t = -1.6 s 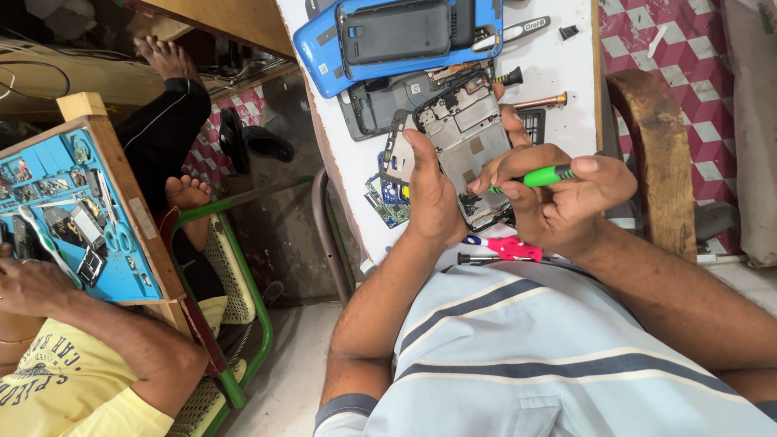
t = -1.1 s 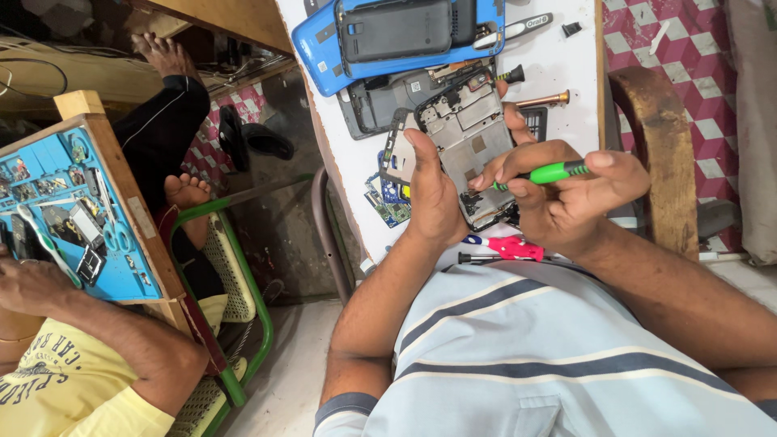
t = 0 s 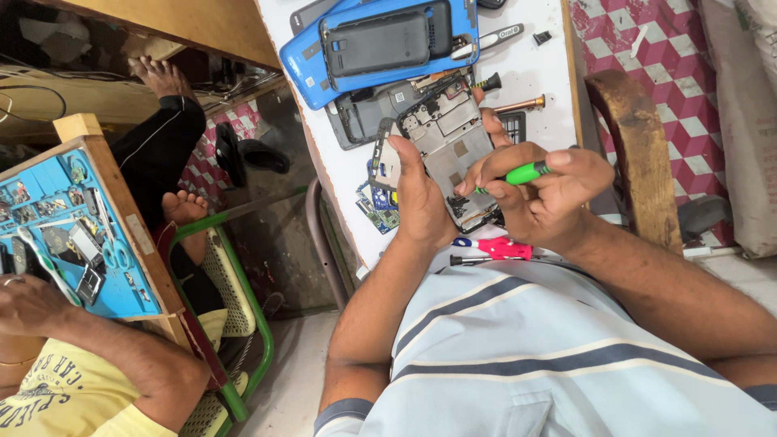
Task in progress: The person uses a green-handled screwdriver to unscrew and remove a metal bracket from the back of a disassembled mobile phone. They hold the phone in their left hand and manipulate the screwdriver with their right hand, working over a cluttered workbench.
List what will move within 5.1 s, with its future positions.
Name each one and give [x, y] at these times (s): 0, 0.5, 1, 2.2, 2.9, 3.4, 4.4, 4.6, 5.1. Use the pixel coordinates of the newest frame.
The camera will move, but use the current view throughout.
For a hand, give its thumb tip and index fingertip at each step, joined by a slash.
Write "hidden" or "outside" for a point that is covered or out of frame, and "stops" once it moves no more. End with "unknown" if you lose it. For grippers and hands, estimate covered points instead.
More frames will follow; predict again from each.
left hand: [384, 137]/[474, 95] [394, 138]/[461, 109] [386, 138]/[477, 102] [384, 133]/[474, 99] [387, 135]/[470, 107] [392, 138]/[453, 109] stops
right hand: [489, 186]/[538, 167] [491, 189]/[518, 170] [495, 186]/[541, 172] [488, 181]/[532, 170] [501, 185]/[548, 158] [483, 188]/[520, 173] [493, 183]/[542, 157] [487, 182]/[529, 170] [481, 185]/[522, 174]

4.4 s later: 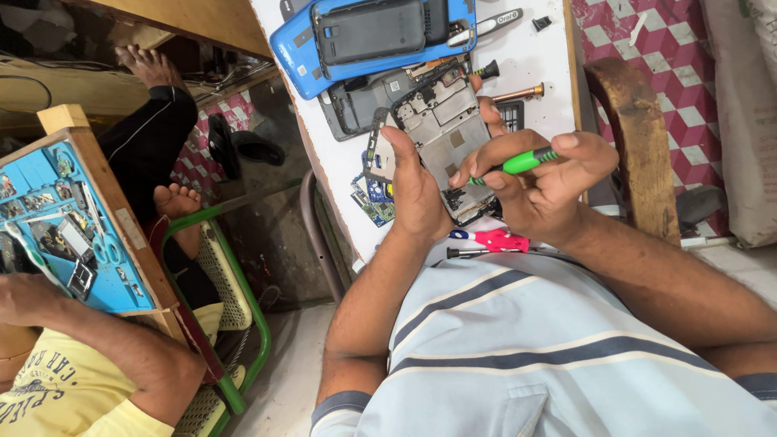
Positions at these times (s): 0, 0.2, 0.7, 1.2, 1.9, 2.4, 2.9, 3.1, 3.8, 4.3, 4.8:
right hand: [491, 177]/[540, 150] [484, 177]/[527, 164] [478, 180]/[520, 168] [488, 176]/[536, 157] [481, 179]/[521, 166] [493, 178]/[541, 141] [484, 176]/[529, 164] [481, 178]/[526, 163] [485, 181]/[509, 159] [488, 177]/[534, 149] [484, 177]/[525, 159]

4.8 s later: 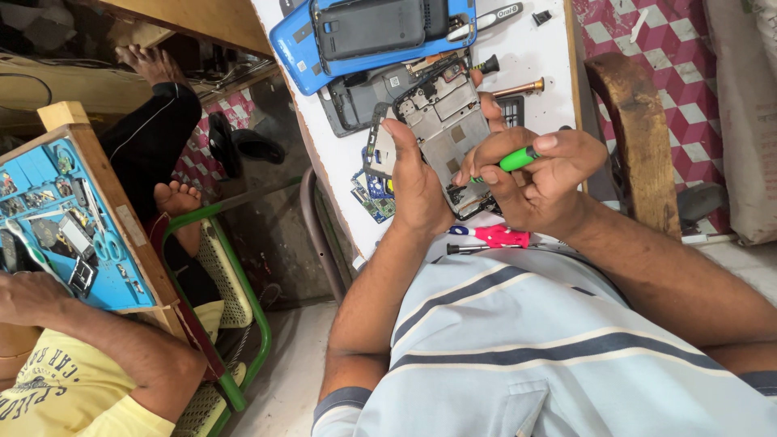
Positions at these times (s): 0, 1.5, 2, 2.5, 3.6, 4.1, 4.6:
green-handled screwdriver: [514, 161] [517, 159] [527, 151] [516, 162] [519, 159] [522, 152] [516, 163]
left hand: [386, 123]/[452, 94] [385, 118]/[460, 90] [386, 123]/[460, 91] [388, 118]/[461, 90] [384, 122]/[470, 94] [383, 120]/[465, 92] [384, 122]/[456, 92]
right hand: [485, 171]/[527, 153] [490, 170]/[532, 148] [497, 168]/[543, 132] [489, 172]/[531, 153] [494, 171]/[537, 145] [496, 170]/[543, 134] [489, 175]/[532, 151]

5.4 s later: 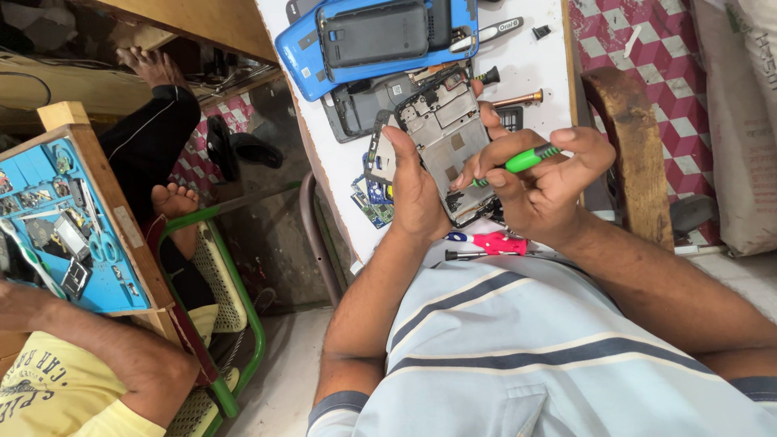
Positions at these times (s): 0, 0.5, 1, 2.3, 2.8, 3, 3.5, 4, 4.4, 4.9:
green-handled screwdriver: [520, 163] [523, 164] [517, 169] [512, 170] stops
left hand: [386, 131]/[456, 101] [390, 128]/[473, 100] [388, 127]/[464, 98] [382, 126]/[471, 103] [384, 120]/[469, 101] stops
right hand: [492, 177]/[540, 144] [496, 176]/[543, 147] [489, 180]/[534, 164] [487, 183]/[525, 157] [485, 181]/[525, 157] [485, 185]/[521, 156] [478, 182]/[520, 167] [483, 182]/[523, 164] [484, 184]/[525, 156] [479, 179]/[519, 159]

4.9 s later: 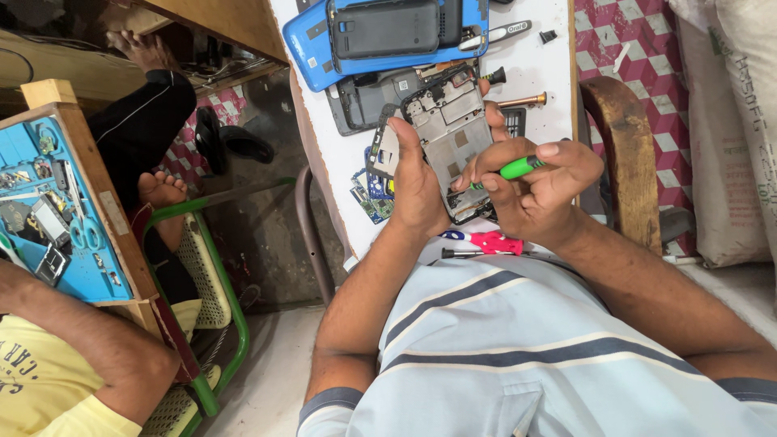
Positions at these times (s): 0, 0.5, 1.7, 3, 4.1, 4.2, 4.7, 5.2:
disassembled phone with exposed metal frame: [452, 143] [449, 142] [449, 144] [456, 157] [462, 161] stops
green-handled screwdriver: [514, 169] [514, 164] [510, 172] [622, 113] [623, 101] [623, 100] [635, 91] [621, 123]
left hand: [390, 120]/[475, 96] [388, 116]/[473, 104] [387, 122]/[458, 94] [431, 133]/[483, 97] [444, 133]/[485, 105] [446, 133]/[486, 106] [447, 133]/[486, 104] [431, 128]/[482, 99]
right hand: [484, 179]/[527, 160] [489, 179]/[530, 153] [485, 179]/[524, 165] [597, 129]/[694, 77] [601, 102]/[686, 57] [600, 101]/[688, 56] [617, 84]/[704, 44] [590, 144]/[693, 79]

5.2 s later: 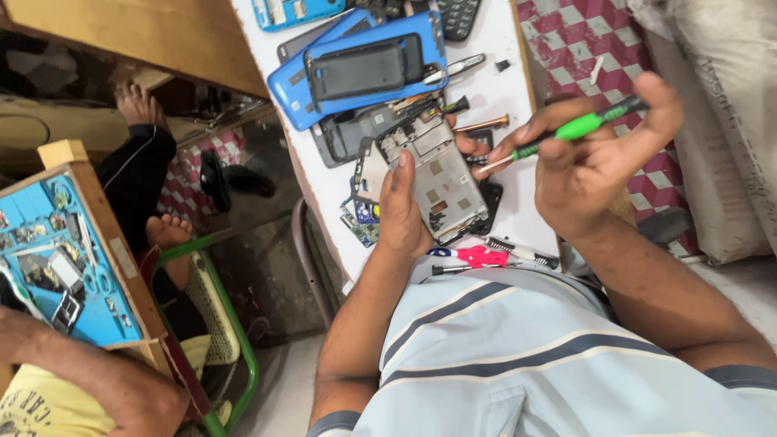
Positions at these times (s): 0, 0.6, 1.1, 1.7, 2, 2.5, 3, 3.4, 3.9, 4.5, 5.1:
disassembled phone with exposed metal frame: [435, 177] [424, 169] [418, 169] [414, 166] stops
green-handled screwdriver: [566, 134] [496, 187] [496, 199] stops
left hand: [402, 150]/[449, 120] [360, 149]/[435, 115] [358, 149]/[431, 112] [354, 151]/[423, 112] stops
right hand: [542, 154]/[620, 92] [471, 202]/[525, 159] [464, 212]/[466, 196] [470, 206]/[481, 189] [470, 207]/[502, 188] [471, 206]/[493, 185] [472, 207]/[482, 188] [471, 205]/[481, 188] [470, 206]/[478, 189] [470, 206]/[477, 187] [467, 202]/[489, 178]

